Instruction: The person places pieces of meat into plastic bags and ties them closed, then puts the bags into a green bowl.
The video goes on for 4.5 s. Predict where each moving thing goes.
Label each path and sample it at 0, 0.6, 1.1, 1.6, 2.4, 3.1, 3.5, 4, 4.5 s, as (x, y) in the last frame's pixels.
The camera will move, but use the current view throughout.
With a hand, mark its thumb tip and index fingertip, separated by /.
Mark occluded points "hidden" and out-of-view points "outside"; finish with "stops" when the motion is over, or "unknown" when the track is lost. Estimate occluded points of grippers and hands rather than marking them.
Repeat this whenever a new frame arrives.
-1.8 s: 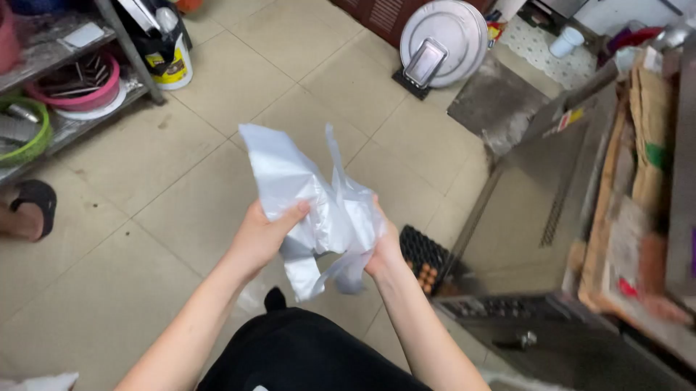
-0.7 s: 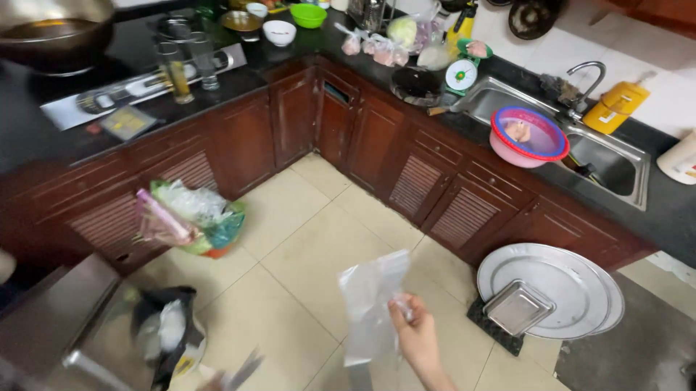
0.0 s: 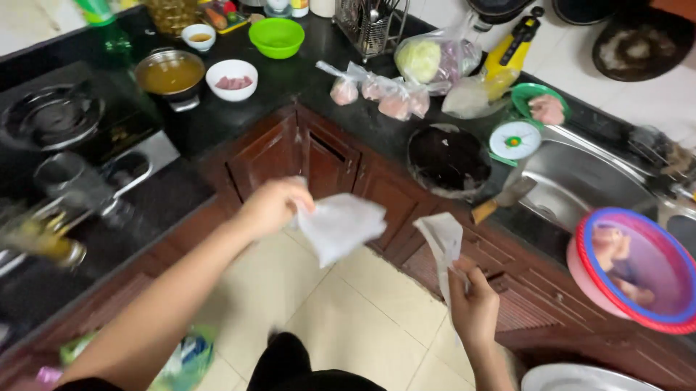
bunch of white plastic bags: (339, 226) (289, 7) (286, 54) stops
clear plastic bag: (444, 250) (409, 129) (391, 117) (455, 161) (497, 144) (497, 123) (515, 128) (541, 92) (544, 119)
clear plastic bag: hidden hidden hidden (404, 124) (404, 78) stops
raw chicken pieces: (547, 109) (547, 109) (547, 109) (547, 109) (547, 109) (547, 109) (547, 109) (547, 109) (559, 115)
left hand: (297, 210)/(310, 212) (281, 15)/(278, 12) (346, 67)/(348, 70) (398, 100)/(398, 102) (435, 79)/(439, 70) (501, 101)/(489, 115) (492, 109)/(491, 109) (555, 100)/(558, 60) (549, 135)/(552, 110)
right hand: (453, 275)/(456, 267) (408, 141)/(412, 141) (411, 125)/(408, 125) (470, 164)/(464, 169) (489, 165)/(487, 168) (504, 140)/(511, 130) (514, 159)/(565, 127) (520, 125)/(509, 122) (537, 136)/(537, 141)

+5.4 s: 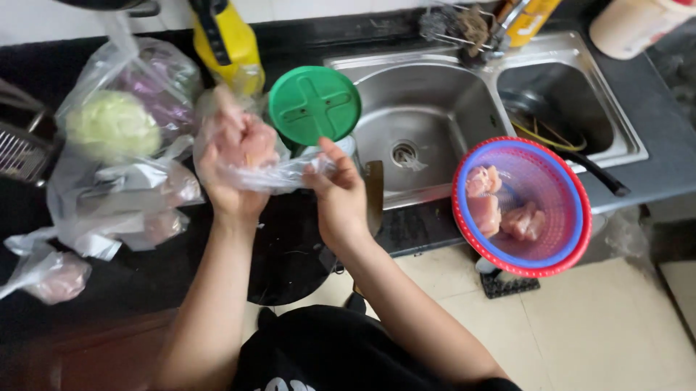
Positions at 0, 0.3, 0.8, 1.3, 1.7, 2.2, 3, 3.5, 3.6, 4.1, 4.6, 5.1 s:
clear plastic bag: (250, 152) (249, 206) (216, 257) (200, 249) (237, 300) (214, 267) (226, 252) (213, 169) stops
clear plastic bag: (109, 204) (109, 204) (109, 204) (109, 204) (109, 204) (109, 204) (109, 204) (109, 204) (109, 202) (221, 197) (399, 283) (510, 270)
raw chicken pieces: (246, 141) (234, 215) (214, 262) (166, 271) hidden hidden (214, 260) (209, 170) (209, 170) (209, 170) (209, 170) hidden
left hand: (213, 149)/(242, 130) (211, 235)/(215, 197) (170, 277)/(168, 261) (79, 321)/(78, 325) (195, 290)/(208, 291) (190, 280)/(181, 275) (100, 271)/(87, 270) (82, 219)/(41, 223) (78, 213)/(55, 221) (207, 228)/(215, 227) (402, 250)/(400, 247) (466, 272)/(467, 247)
right hand: (307, 175)/(317, 142) (288, 183)/(286, 128) (213, 243)/(175, 224) (220, 206)/(188, 186) (144, 298)/(113, 276) (193, 281)/(194, 266) (203, 209)/(204, 214) (211, 227)/(212, 218) (212, 246)/(212, 238) (222, 253)/(231, 244) (429, 308)/(419, 296) (552, 302)/(572, 277)

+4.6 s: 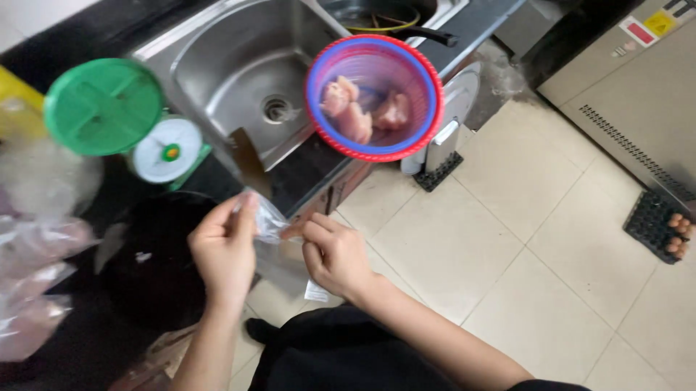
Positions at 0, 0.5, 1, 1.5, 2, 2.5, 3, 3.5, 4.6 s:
clear plastic bag: (272, 234) (385, 158) (370, 70) (397, 115) (404, 109) (402, 116) outside (500, 137) outside
dark pink raw chicken piece: (391, 111) (391, 111) (391, 111) (396, 100) (398, 101) (396, 104) outside (458, 162) outside
left hand: (253, 203)/(254, 201) (337, 187)/(330, 165) (360, 76)/(336, 31) (414, 115)/(390, 94) (415, 121)/(393, 115) (410, 122)/(395, 108) (440, 5)/(430, 22) (464, 188)/(431, 161) outside
right hand: (309, 239)/(291, 234) (427, 169)/(425, 139) (397, 173)/(365, 149) (483, 87)/(473, 86) (442, 101)/(430, 103) (450, 98)/(436, 104) (476, 128)/(473, 79) (461, 93)/(465, 78) (220, 387)/(210, 384)

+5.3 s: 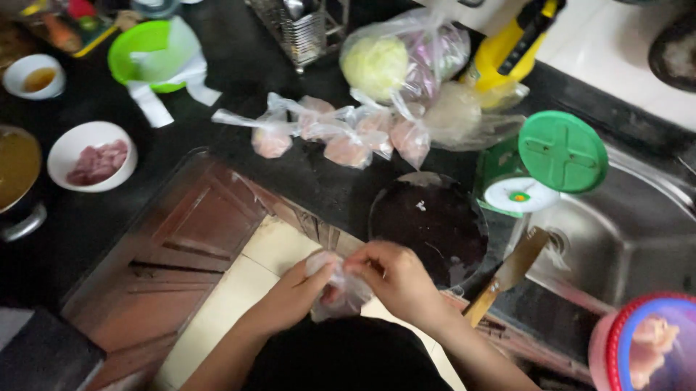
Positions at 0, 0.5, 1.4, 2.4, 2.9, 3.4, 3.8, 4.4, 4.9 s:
clear plastic bag: (337, 288) (328, 219) (324, 147) (327, 148) (327, 148) (327, 148) (327, 148) (327, 148) hidden
clear plastic bag: hidden hidden hidden (125, 17) (245, 149) (401, 231) (397, 240) outside outside
clear plastic bag: hidden hidden hidden hidden hidden (175, 15) (242, 68) hidden hidden
dark pink raw chicken piece: (335, 293) (329, 228) (322, 145) (327, 145) (327, 145) (327, 145) (327, 145) (327, 145) hidden
left hand: (331, 264)/(339, 275) (312, 238)/(314, 239) (225, 101)/(224, 93) (94, 14)/(104, 13) (234, 118)/(244, 125) (206, 49)/(206, 44) (365, 198)/(367, 195) (524, 334)/(532, 349) outside
right hand: (350, 271)/(349, 259) (340, 234)/(341, 202) (325, 154)/(341, 155) (295, 191)/(303, 186) (253, 134)/(264, 134) (431, 228)/(425, 222) (403, 245)/(402, 243) outside outside

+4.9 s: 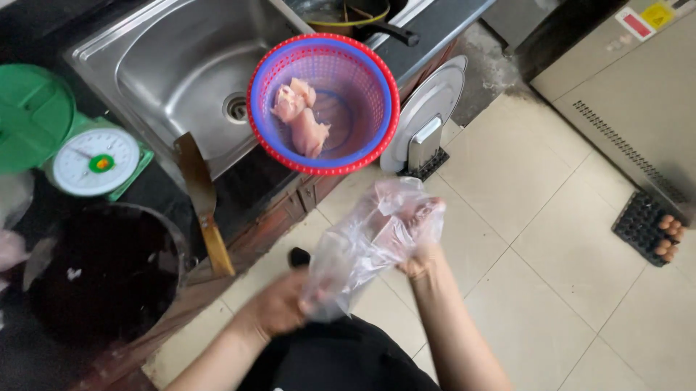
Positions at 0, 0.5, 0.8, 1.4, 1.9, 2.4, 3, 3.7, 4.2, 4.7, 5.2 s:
clear plastic bag: (372, 241) (370, 125) (323, 111) (303, 118) (355, 100) (352, 98) (350, 161) (280, 340) (229, 389) outside outside
pale raw chicken piece: (293, 100) (293, 100) (301, 100) (299, 113) (352, 39) (356, 50) (337, 142) (268, 345) outside outside outside
left hand: (315, 270)/(341, 260) (261, 182)/(261, 178) (257, 175)/(252, 173) (294, 163)/(265, 152) (307, 96)/(332, 90) (290, 98)/(311, 89) (265, 187)/(295, 184) outside outside outside outside
right hand: (427, 209)/(376, 201) (341, 134)/(346, 116) (292, 108)/(293, 83) (281, 114)/(288, 100) outside/(325, 5) (370, 10)/(350, 22) (326, 104)/(308, 136) (241, 370)/outside outside outside outside

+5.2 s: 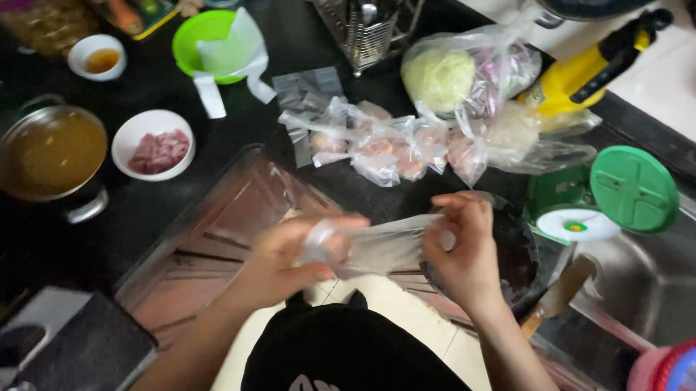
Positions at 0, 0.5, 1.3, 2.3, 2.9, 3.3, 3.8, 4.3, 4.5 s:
clear plastic bag: (370, 247) (346, 264) (356, 247) (414, 121) (414, 121) (414, 121) (414, 121) hidden hidden
clear plastic bag: (308, 100) (308, 100) (308, 100) (308, 100) (310, 90) (406, 230) (546, 382) outside outside
pale raw chicken piece: (339, 250) (347, 268) (350, 253) (412, 120) (412, 120) (412, 120) (412, 120) hidden hidden
left hand: (338, 271)/(343, 240) (364, 220)/(370, 254) (380, 208)/(384, 199) (326, 100)/(324, 98) (305, 102)/(304, 102) (394, 229)/(391, 232) outside outside outside
right hand: (424, 239)/(429, 207) (364, 243)/(373, 220) (402, 209)/(384, 197) (448, 214)/(447, 213) (412, 274)/(413, 266) (401, 276)/(399, 270) outside outside outside

